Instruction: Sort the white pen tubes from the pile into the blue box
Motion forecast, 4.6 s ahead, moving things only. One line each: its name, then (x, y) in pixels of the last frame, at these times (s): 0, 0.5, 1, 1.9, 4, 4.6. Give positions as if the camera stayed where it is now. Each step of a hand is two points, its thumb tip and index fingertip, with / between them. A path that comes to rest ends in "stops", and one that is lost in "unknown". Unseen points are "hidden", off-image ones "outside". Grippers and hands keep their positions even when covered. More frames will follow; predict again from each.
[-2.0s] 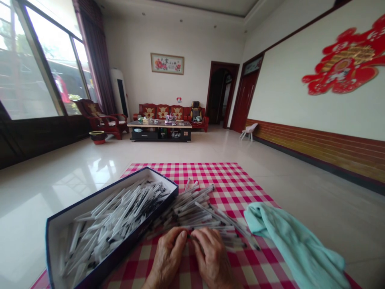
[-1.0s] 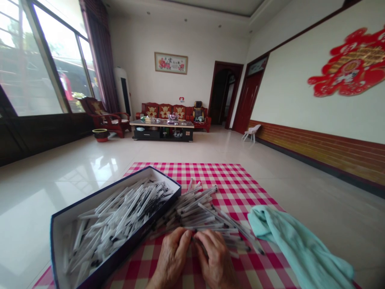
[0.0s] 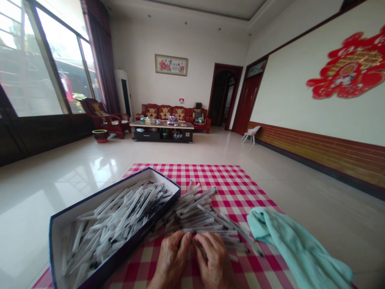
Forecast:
white pen tube: (194, 236) (194, 237) (193, 237) (197, 242) (197, 240) (202, 249)
left hand: (190, 234)/(189, 250) (191, 235)/(191, 247) (190, 238)/(193, 244) (148, 211)/(150, 205) (135, 205)/(134, 203) (171, 224)/(177, 222)
right hand: (199, 243)/(193, 241) (199, 244)/(193, 242) (199, 244)/(194, 243) (202, 245)/(193, 240) (202, 243)/(195, 237) (204, 249)/(198, 242)

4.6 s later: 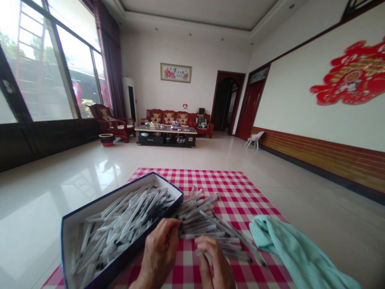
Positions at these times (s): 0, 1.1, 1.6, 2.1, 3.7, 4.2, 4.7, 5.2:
white pen tube: (203, 254) (210, 243) (211, 239) (211, 240) (211, 239) (213, 238) (220, 234) (215, 236)
left hand: (174, 228)/(180, 227) (189, 248)/(194, 243) (192, 254)/(198, 246) (192, 242)/(192, 264) (194, 253)/(194, 267) (196, 244)/(196, 266) (190, 247)/(188, 265) (193, 243)/(195, 249)
right hand: (206, 254)/(200, 247) (199, 243)/(197, 242) (206, 237)/(202, 246) (205, 239)/(201, 256) (205, 239)/(205, 255) unknown

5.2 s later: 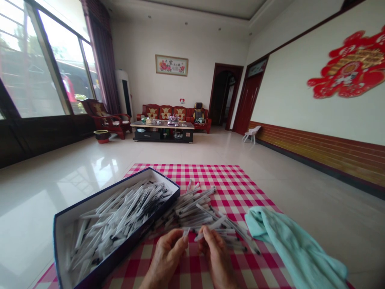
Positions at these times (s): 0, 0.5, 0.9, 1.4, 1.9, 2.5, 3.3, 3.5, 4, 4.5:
white pen tube: (211, 228) (204, 231) (146, 201) hidden hidden hidden hidden hidden hidden hidden
white pen tube: hidden hidden hidden hidden hidden hidden (196, 225) (191, 234) (204, 228) (206, 231)
left hand: (189, 236)/(191, 241) (192, 242)/(193, 252) (139, 209)/(139, 208) (173, 226)/(177, 220) (183, 241)/(189, 245) (182, 243)/(188, 245) (177, 230)/(177, 216) (175, 225)/(177, 222) (181, 228)/(184, 231) (184, 235)/(187, 232)
right hand: (205, 228)/(200, 237) (195, 237)/(188, 233) (194, 238)/(186, 235) (194, 239)/(188, 240) (241, 226)/(235, 225) (244, 222)/(237, 218) (211, 230)/(206, 231) (206, 239)/(200, 239) (195, 232)/(193, 226) (197, 229)/(194, 230)

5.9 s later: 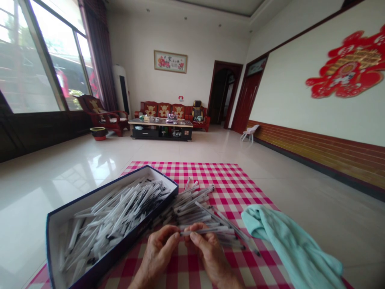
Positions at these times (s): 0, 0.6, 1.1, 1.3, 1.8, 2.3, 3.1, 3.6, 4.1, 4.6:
white pen tube: (205, 231) (204, 231) (204, 231) (206, 230) (206, 230) (206, 229) (205, 228) (208, 227) (189, 222) (191, 226)
left hand: (179, 232)/(180, 238) (179, 230)/(178, 244) (179, 228)/(175, 251) (181, 231)/(180, 245) (176, 230)/(171, 248) (138, 209)/(138, 205) (176, 230)/(178, 237) (130, 204)/(131, 200) (170, 218)/(172, 210) (173, 219)/(173, 221)
right hand: (193, 233)/(193, 229) (193, 234)/(193, 230) (193, 235)/(193, 231) (195, 232)/(194, 229) (196, 232)/(196, 228) (195, 231)/(196, 227) (198, 228)/(198, 224) (197, 228)/(197, 225) (189, 239)/(182, 245) (200, 227)/(190, 223)

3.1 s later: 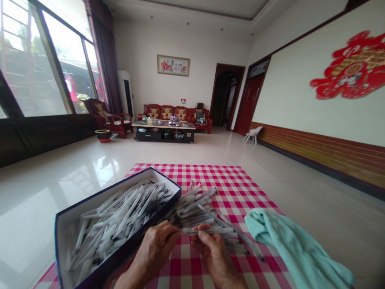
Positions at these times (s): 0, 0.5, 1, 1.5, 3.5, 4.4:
white pen tube: (208, 231) (211, 230) (192, 225) (194, 229) (205, 229) (204, 229)
left hand: (179, 232)/(181, 240) (135, 206)/(135, 202) (173, 220)/(175, 213) (176, 222)/(176, 224) unknown
right hand: (201, 231)/(201, 228) (200, 231)/(200, 228) (192, 242)/(185, 248) (203, 230)/(193, 226) (200, 227)/(195, 233) (201, 225)/(196, 232)

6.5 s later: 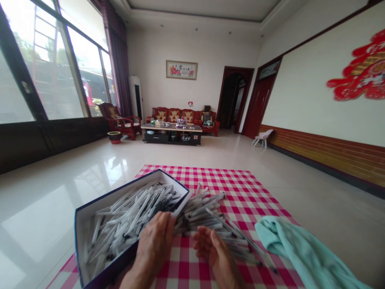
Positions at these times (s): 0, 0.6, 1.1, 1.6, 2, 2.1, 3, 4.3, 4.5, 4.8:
white pen tube: hidden hidden hidden hidden (211, 244) (210, 236) (213, 233) stops
left hand: (172, 217)/(173, 225) (175, 221)/(179, 217) (188, 243)/(192, 248) (188, 242)/(192, 252) (190, 241)/(193, 249) (192, 242)/(196, 249) (190, 244)/(197, 243) (189, 237)/(191, 250) (192, 240)/(194, 244) (190, 237)/(191, 248)
right hand: (214, 230)/(201, 229) (202, 239)/(193, 245) (227, 242)/(223, 247) (228, 259)/(220, 255) (213, 225)/(213, 221) (216, 222)/(217, 215) (203, 233)/(201, 234) stops

